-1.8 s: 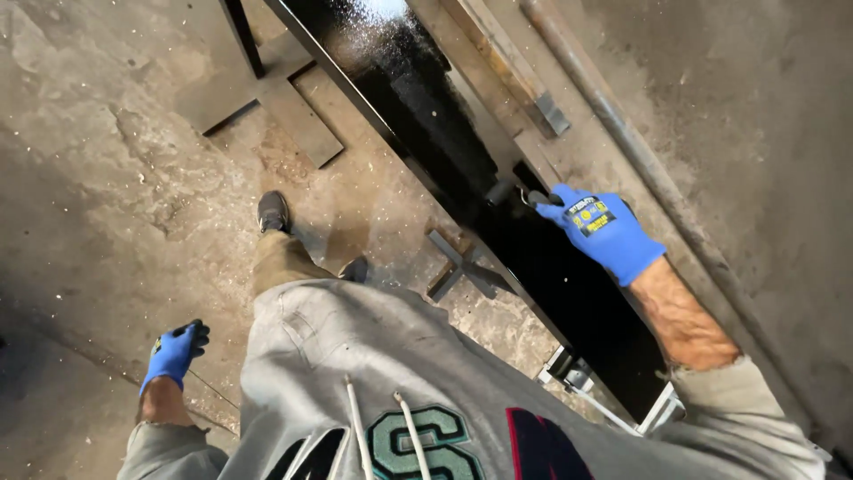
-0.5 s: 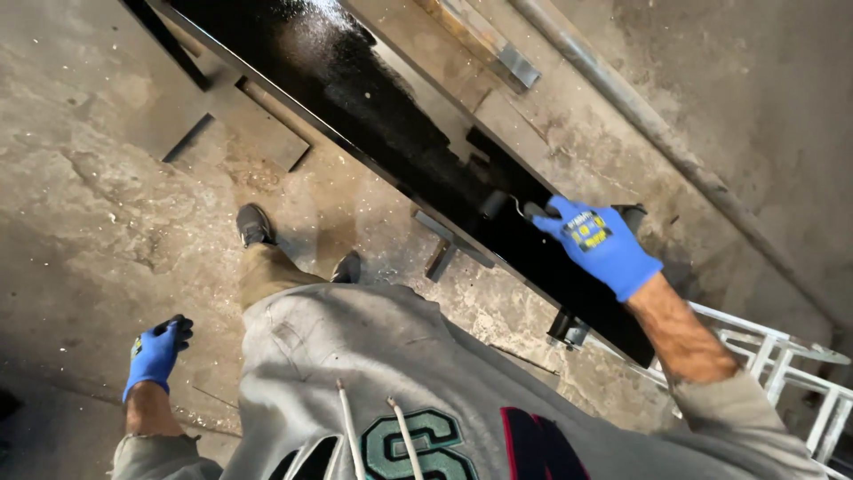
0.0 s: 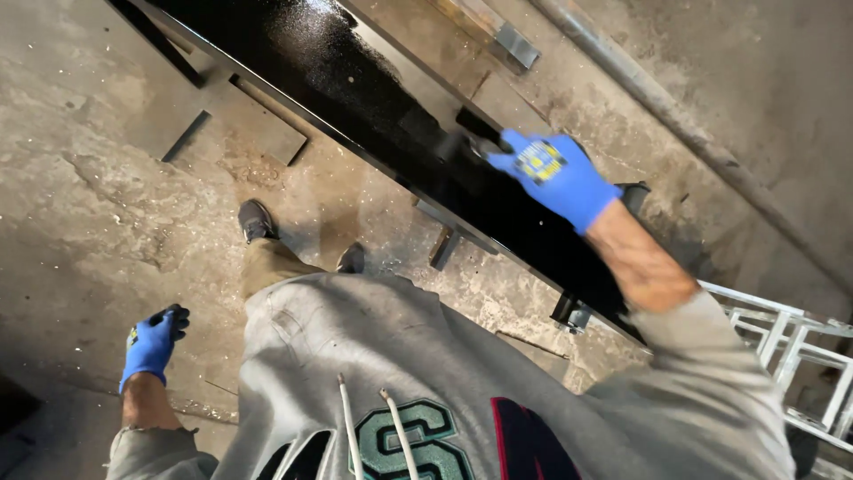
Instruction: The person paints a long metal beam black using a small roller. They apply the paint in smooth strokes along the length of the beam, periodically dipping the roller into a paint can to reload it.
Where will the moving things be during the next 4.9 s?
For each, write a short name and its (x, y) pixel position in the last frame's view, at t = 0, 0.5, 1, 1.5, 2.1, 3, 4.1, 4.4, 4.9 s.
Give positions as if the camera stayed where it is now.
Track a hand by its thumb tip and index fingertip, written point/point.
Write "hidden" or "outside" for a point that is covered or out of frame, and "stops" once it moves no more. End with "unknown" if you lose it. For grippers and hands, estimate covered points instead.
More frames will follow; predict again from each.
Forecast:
small black paint roller: (469, 147) (533, 174) (540, 178) (440, 102) (459, 80) (444, 78) (402, 47) outside (383, 38)
left hand: (176, 307)/(185, 304) (187, 296)/(197, 292) (184, 305)/(194, 306) (169, 311)/(180, 310) (175, 316)/(187, 315) (158, 322)/(171, 318) (162, 323)/(176, 321) (122, 331)/(139, 328) (129, 320)/(140, 318)
right hand: (516, 172)/(505, 151) (572, 203)/(557, 187) (580, 191)/(565, 178) (495, 118)/(482, 107) (496, 87)/(483, 80) (482, 74)/(474, 67) (421, 46)/(439, 44) outside (401, 37)/(421, 33)

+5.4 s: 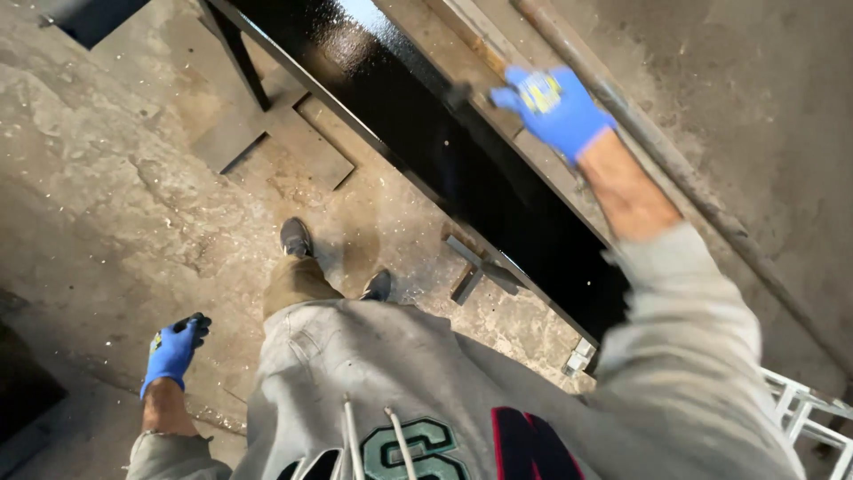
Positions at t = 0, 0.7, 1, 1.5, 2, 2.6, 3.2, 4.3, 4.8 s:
small black paint roller: (475, 97) (580, 227) (589, 241) (486, 136) (601, 267) (766, 302) (578, 321) outside outside
left hand: (195, 317)/(207, 318) (223, 333)/(231, 329) (213, 312)/(222, 312) (216, 329)/(224, 328) (232, 320)/(239, 317) (197, 297)/(223, 296) (239, 315)/(233, 312) outside/(130, 472) outside
right hand: (495, 104)/(510, 96) (622, 254)/(603, 243) (637, 283)/(616, 264) (524, 157)/(511, 152) (637, 294)/(630, 281) (776, 346)/(776, 329) (588, 364)/(572, 355) (60, 255)/(43, 236) outside

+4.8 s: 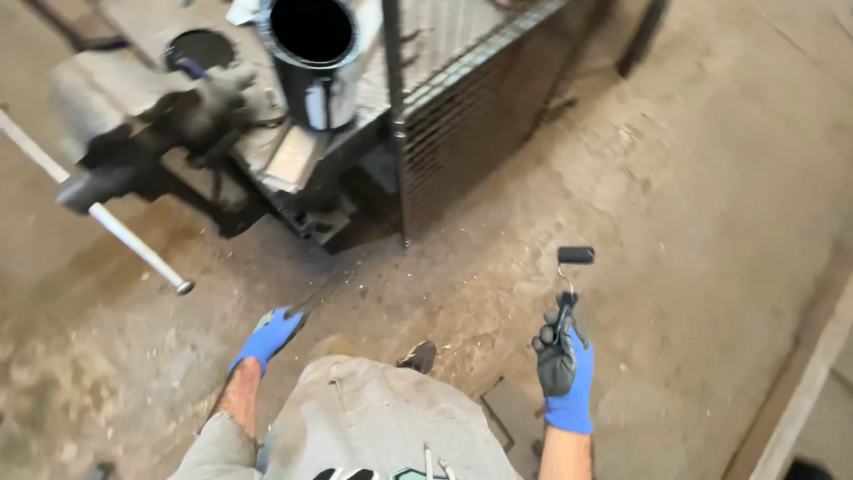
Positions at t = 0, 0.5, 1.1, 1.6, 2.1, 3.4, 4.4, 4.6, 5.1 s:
small black paint roller: (569, 276) (393, 97) outside outside (313, 29) (330, 30) hidden hidden hidden
small blue-handled paintbrush: (191, 67) (191, 67) hidden hidden hidden outside outside outside outside
left hand: (299, 317)/(289, 311) (251, 228)/(255, 207) (199, 53)/(195, 53) (198, 64)/(201, 64) outside (282, 11)/outside outside outside outside
right hand: (570, 324)/(563, 301) (411, 115)/(419, 90) outside outside (325, 15)/(341, 17) (327, 17)/(346, 25) (326, 14)/(344, 27) stops

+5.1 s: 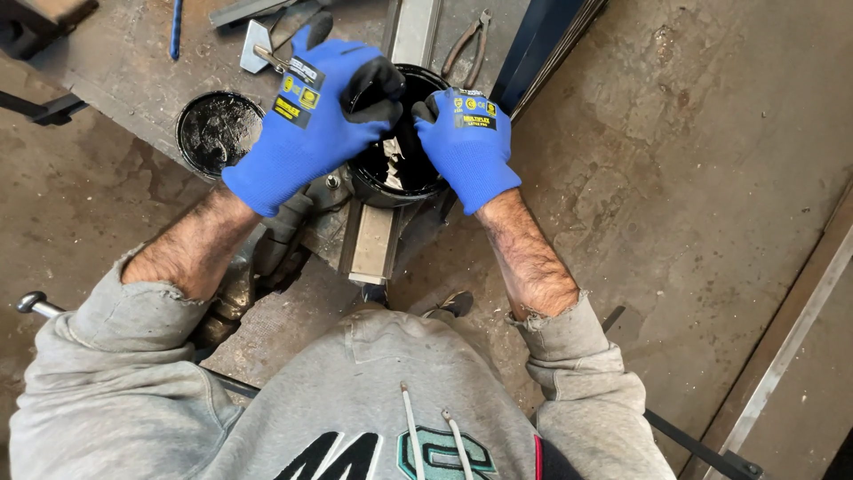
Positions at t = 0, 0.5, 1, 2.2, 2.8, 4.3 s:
small blue-handled paintbrush: (395, 99) (414, 106) (419, 105) (417, 107) (350, 108) hidden
left hand: (394, 117)/(387, 89) (416, 132)/(410, 104) (423, 129)/(414, 107) (426, 124)/(408, 112) (341, 112)/(324, 91) (281, 168)/(296, 163)
right hand: (413, 114)/(436, 117) (420, 117)/(437, 113) (427, 118)/(439, 116) (424, 112)/(436, 114) (451, 139)/(467, 122) (457, 198)/(466, 161)

